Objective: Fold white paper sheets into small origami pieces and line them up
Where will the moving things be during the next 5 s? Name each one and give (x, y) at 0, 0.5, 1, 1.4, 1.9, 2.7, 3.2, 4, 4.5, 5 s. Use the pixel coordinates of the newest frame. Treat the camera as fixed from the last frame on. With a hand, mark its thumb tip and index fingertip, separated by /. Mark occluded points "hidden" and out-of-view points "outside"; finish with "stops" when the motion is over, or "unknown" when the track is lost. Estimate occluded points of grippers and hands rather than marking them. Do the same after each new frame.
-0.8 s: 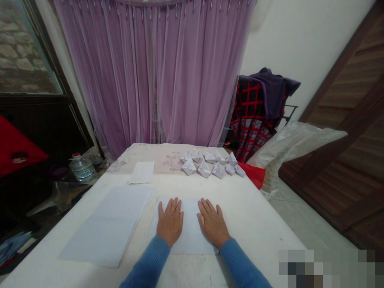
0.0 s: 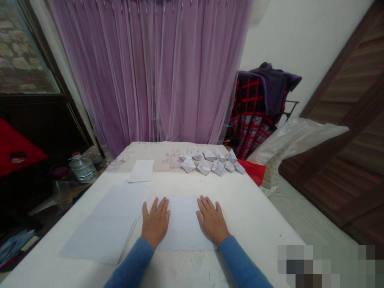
left hand: (166, 211)/(170, 201) (191, 210)/(191, 200) (177, 212)/(179, 201) (172, 212)/(175, 201) (172, 213)/(174, 201) (176, 210)/(177, 201) (185, 211)/(183, 200) (183, 228)/(178, 203) (182, 230)/(178, 203) (176, 230)/(176, 204)

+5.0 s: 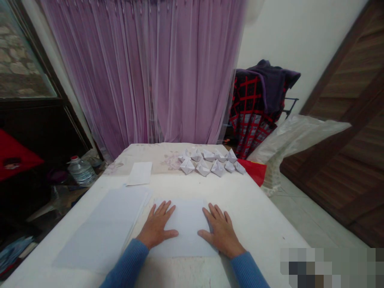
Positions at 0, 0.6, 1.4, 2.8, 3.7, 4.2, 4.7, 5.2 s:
left hand: (175, 233)/(175, 207) (166, 230)/(170, 214) (174, 244)/(183, 234) (171, 242)/(177, 237) (168, 239)/(173, 238) (167, 239)/(171, 239) (163, 238)/(167, 239) (161, 237)/(164, 238)
right hand: (201, 232)/(203, 209) (208, 228)/(204, 213) (186, 246)/(181, 235) (200, 237)/(196, 238) (202, 237)/(198, 237) (204, 237)/(201, 239) (206, 236)/(203, 240) (209, 236)/(206, 239)

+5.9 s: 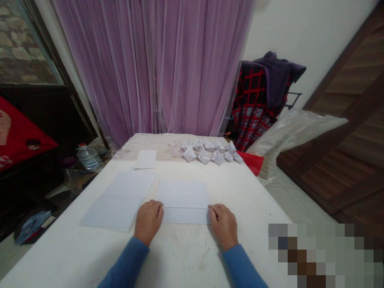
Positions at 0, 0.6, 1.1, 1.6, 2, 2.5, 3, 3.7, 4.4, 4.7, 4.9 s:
small white paper sheet: (184, 195) (185, 193) (185, 192) (184, 194) (186, 194) (183, 193) (183, 200) (184, 205) stops
left hand: (160, 207)/(162, 207) (183, 208)/(184, 209) (183, 204)/(185, 207) (166, 205)/(176, 201) (173, 207)/(178, 202) (192, 210)/(192, 211) (177, 215)/(181, 217) (169, 208)/(168, 210) (170, 201)/(171, 198) (174, 197)/(173, 192) (182, 200)/(178, 195)
right hand: (213, 209)/(208, 208) (214, 211)/(208, 206) (214, 210)/(208, 205) (203, 209)/(200, 207) (202, 206)/(201, 209) (199, 209)/(198, 212) (204, 210)/(199, 205) (201, 203)/(200, 207) (198, 200)/(198, 202) stops

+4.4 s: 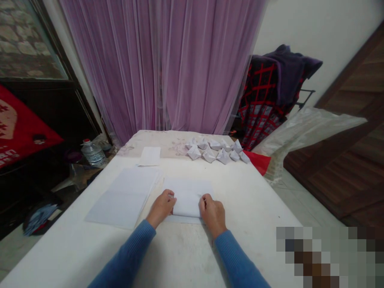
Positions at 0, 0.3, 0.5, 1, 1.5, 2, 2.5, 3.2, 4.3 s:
small white paper sheet: (187, 204) (187, 205) (189, 206) (187, 206) (192, 201) (195, 199) (195, 200) (194, 200) (192, 199)
left hand: (174, 199)/(175, 196) (179, 195)/(178, 190) (187, 199)/(183, 193) (185, 197)/(185, 195) (187, 192)/(186, 192) (186, 188)/(182, 190) (184, 189)/(182, 191) (183, 188)/(182, 191) (178, 190)/(179, 189)
right hand: (204, 199)/(203, 201) (203, 199)/(202, 201) (203, 199)/(202, 201) (204, 198)/(202, 198) (201, 190)/(199, 194) (205, 188)/(204, 191) (205, 189)/(205, 191) (206, 190)/(205, 194) (206, 192)/(205, 195)

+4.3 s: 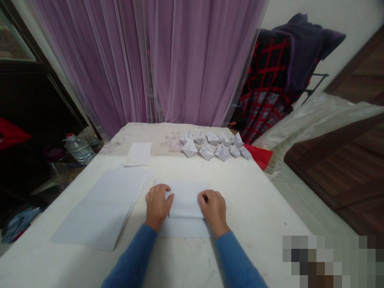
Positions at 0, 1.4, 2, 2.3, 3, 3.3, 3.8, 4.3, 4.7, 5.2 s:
left hand: (170, 195)/(171, 193) (176, 199)/(176, 194) (177, 199)/(176, 194) (177, 199)/(176, 194) (177, 199)/(176, 194) (176, 199)/(176, 194) (176, 199)/(176, 194) (175, 198)/(176, 194) (191, 226)/(195, 208) (173, 238)/(181, 219)
right hand: (202, 195)/(201, 199) (178, 221)/(172, 215) (175, 230)/(170, 220) (174, 231)/(170, 220) (187, 231)/(184, 225) (193, 228)/(190, 224) (208, 223)/(205, 221) (190, 225)/(189, 204) (190, 231)/(192, 204) (191, 231)/(192, 204)

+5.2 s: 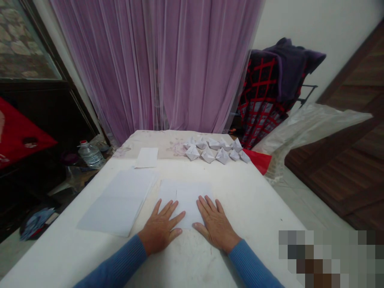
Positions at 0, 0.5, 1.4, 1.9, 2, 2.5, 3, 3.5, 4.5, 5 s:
left hand: (179, 230)/(185, 214) (179, 227)/(183, 214) (187, 205)/(182, 190) (178, 207)/(181, 199) (177, 208)/(180, 201) (179, 223)/(180, 214) (186, 208)/(186, 202) (184, 207)/(183, 194) (177, 209)/(182, 194) (177, 209)/(182, 194)
right hand: (194, 224)/(196, 202) (187, 236)/(187, 211) (199, 234)/(200, 211) (199, 234)/(201, 211) unknown

